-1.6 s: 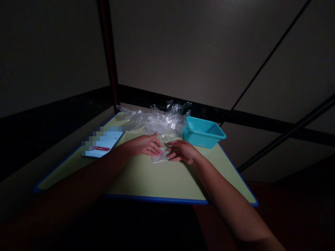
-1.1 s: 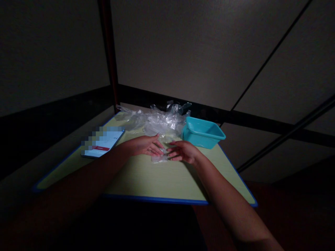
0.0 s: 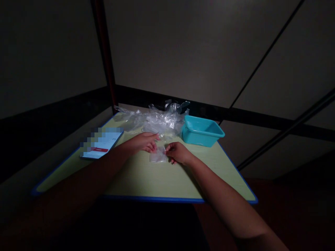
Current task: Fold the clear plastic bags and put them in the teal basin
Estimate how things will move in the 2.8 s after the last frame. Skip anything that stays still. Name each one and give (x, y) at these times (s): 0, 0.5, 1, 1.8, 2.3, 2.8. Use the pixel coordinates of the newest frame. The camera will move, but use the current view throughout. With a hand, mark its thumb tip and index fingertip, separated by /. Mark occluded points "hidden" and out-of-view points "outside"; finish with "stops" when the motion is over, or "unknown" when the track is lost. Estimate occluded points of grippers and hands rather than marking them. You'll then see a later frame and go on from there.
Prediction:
folded clear plastic bag: (158, 155) (159, 154) (161, 139) (159, 144) (160, 145) (165, 142)
left hand: (162, 135)/(161, 141) (164, 148)/(165, 146) (162, 135)/(156, 136) (158, 134)/(155, 139) unknown
right hand: (165, 154)/(167, 154) (165, 152)/(167, 151) (163, 145)/(166, 145) (162, 144)/(166, 150) (165, 142)/(167, 151) (174, 137)/(174, 143)

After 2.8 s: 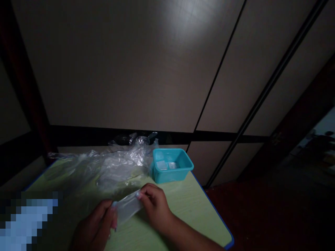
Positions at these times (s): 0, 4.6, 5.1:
left hand: (114, 207)/(112, 218) (121, 202)/(123, 206) (121, 200)/(121, 205)

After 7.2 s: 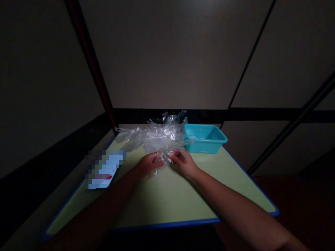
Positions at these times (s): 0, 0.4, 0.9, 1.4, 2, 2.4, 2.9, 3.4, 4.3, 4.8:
clear plastic glove-shaped bag: (165, 156) (164, 162) (164, 159) (161, 167) (157, 161) (162, 162) (164, 175) (164, 159) (158, 173) (157, 174)
left hand: (166, 163)/(165, 160) (161, 155)/(160, 152) (160, 154)/(159, 159) (163, 154)/(160, 161) (153, 145)/(157, 152) (157, 150)/(156, 154) (161, 157)/(159, 163) (159, 156)/(156, 162) (155, 151)/(151, 158) (159, 155)/(158, 152)
right hand: (170, 154)/(174, 160) (170, 148)/(177, 157) (166, 156)/(170, 160) (165, 159)/(168, 161) (164, 164)/(169, 165) (172, 146)/(173, 148) (169, 157)/(171, 160) (175, 149)/(177, 150) (170, 170)/(170, 165) (169, 164)/(169, 156)

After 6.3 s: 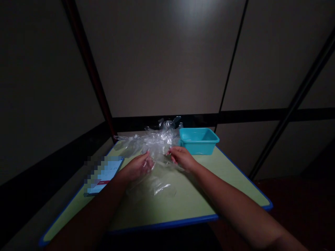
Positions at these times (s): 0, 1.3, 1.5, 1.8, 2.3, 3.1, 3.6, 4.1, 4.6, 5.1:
clear plastic glove-shaped bag: (156, 173) (153, 179) (153, 180) (153, 181) (155, 187) stops
left hand: (151, 152)/(151, 165) (155, 166)/(153, 166) (156, 170)/(155, 163) (158, 178)/(157, 159) (162, 188)/(158, 160) (161, 191)/(157, 160) (159, 191)/(157, 161) (158, 193)/(157, 161) (160, 191)/(158, 160) (157, 165)/(154, 170)
right hand: (169, 148)/(168, 156) (165, 173)/(163, 159) (164, 171)/(162, 168) (165, 170)/(166, 169) (164, 170)/(166, 172) (175, 158)/(171, 156) (174, 164)/(171, 161) (169, 167)/(161, 165) (174, 160)/(171, 158) (164, 172)/(157, 164)

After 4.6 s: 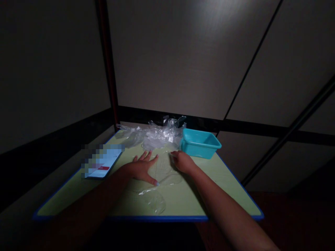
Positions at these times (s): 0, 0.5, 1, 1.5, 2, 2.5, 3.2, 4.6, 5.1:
left hand: (157, 185)/(158, 155) (157, 160)/(153, 164) (158, 174)/(152, 166) (159, 172)/(153, 166) (159, 172)/(152, 166) (158, 172)/(152, 167) (158, 171)/(152, 166) (120, 130)/(130, 144) (136, 133)/(139, 148)
right hand: (174, 158)/(171, 155) (163, 167)/(156, 159) (166, 161)/(164, 153) (162, 165)/(156, 158) (165, 161)/(161, 153) (168, 159)/(168, 151) (166, 160)/(167, 152) (178, 141)/(174, 148) (179, 162)/(178, 159)

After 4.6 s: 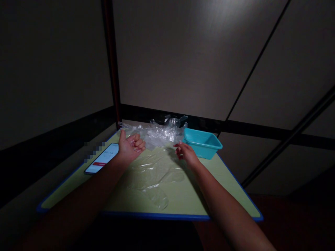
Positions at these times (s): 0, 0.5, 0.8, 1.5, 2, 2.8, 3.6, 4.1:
left hand: (123, 128)/(132, 141) (138, 132)/(140, 146) (140, 134)/(141, 147) (145, 137)/(142, 151) (146, 137)/(144, 152) (146, 137)/(144, 153) (147, 138)/(145, 153) (145, 136)/(155, 147)
right hand: (179, 140)/(175, 147) (180, 162)/(179, 159) (178, 159)/(178, 157) (176, 150)/(176, 150) (173, 161)/(176, 158) (172, 167)/(170, 165) (163, 162)/(168, 161) (171, 160)/(167, 161)

